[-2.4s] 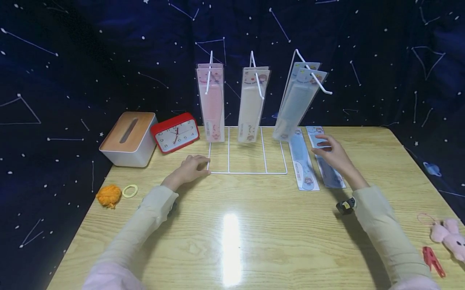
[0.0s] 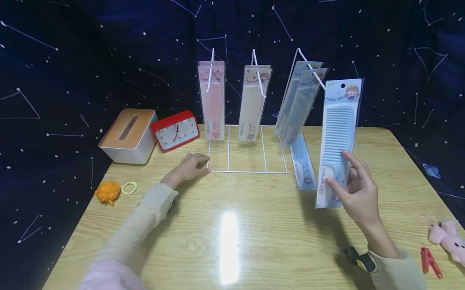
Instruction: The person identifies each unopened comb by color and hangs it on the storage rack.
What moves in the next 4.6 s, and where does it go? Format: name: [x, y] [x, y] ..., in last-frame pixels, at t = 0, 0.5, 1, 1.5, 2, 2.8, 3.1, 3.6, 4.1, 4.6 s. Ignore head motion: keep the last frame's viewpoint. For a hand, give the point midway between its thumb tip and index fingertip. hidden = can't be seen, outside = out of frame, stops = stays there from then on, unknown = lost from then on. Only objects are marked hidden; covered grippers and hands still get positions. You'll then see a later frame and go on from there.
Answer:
blue comb in clear packaging: [339, 143] [322, 145] [311, 125] [304, 113] [298, 114] stops
blue comb in clear packaging: [302, 158] [302, 158] [302, 158] [302, 158] [298, 158] [323, 155] [340, 137] [315, 146] [304, 126] [301, 114]
right hand: [340, 167] [327, 162] [315, 137] [307, 136] [301, 155] [334, 155] [350, 149] [330, 158] [317, 135] [310, 131]

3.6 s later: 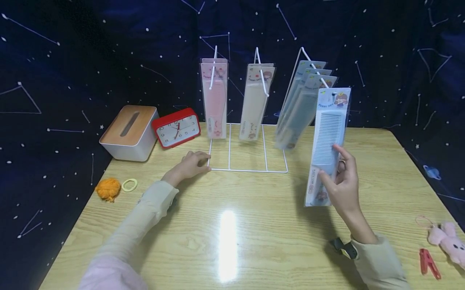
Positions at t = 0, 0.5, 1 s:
blue comb in clear packaging: [327, 147] [316, 126] [310, 114]
right hand: [332, 158] [319, 135] [312, 131]

